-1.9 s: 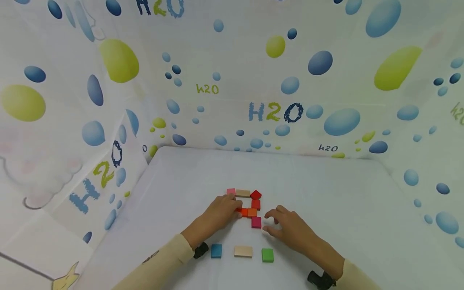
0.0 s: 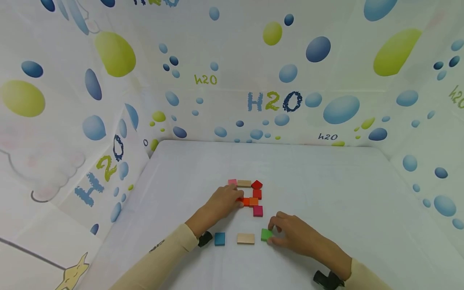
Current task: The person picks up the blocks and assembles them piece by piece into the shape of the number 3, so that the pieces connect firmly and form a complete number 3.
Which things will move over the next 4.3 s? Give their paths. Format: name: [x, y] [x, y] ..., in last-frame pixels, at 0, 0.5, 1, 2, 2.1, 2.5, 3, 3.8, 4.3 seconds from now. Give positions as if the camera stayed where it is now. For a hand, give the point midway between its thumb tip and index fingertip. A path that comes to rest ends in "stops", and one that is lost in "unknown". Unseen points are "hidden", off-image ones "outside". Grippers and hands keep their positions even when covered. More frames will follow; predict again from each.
green square block: [267, 234] [265, 232] [262, 227] [259, 222] stops
right hand: [263, 238] [261, 235] [259, 231] [256, 226] [256, 226] [256, 226] [256, 226] [246, 236] [244, 240]

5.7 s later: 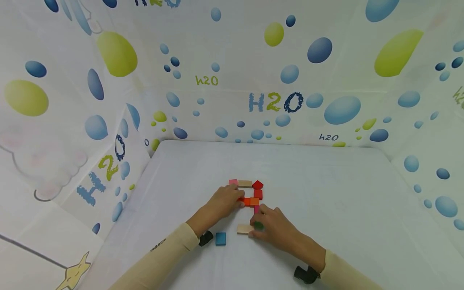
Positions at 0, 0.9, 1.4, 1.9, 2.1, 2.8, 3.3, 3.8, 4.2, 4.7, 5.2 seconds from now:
blue square block: [221, 238] [221, 238] [221, 238] [221, 238] [221, 238] [221, 238] [221, 238] [219, 240] [222, 237] [226, 232] [227, 229]
right hand: [244, 231] [244, 228] [243, 229] [243, 228] [244, 228] [229, 233] [215, 241] [215, 241] [216, 239] [221, 234] [223, 231]

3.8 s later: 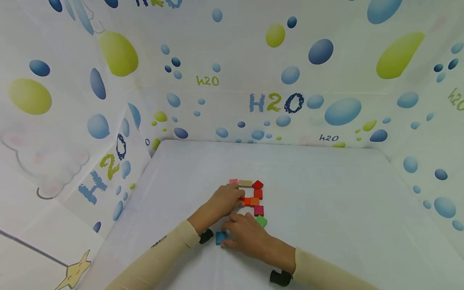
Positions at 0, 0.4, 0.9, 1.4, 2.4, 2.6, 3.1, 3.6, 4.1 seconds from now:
blue square block: [221, 238] [223, 235] [227, 230] [228, 227] stops
right hand: [217, 239] [218, 237] [222, 232] [224, 229] [228, 228] stops

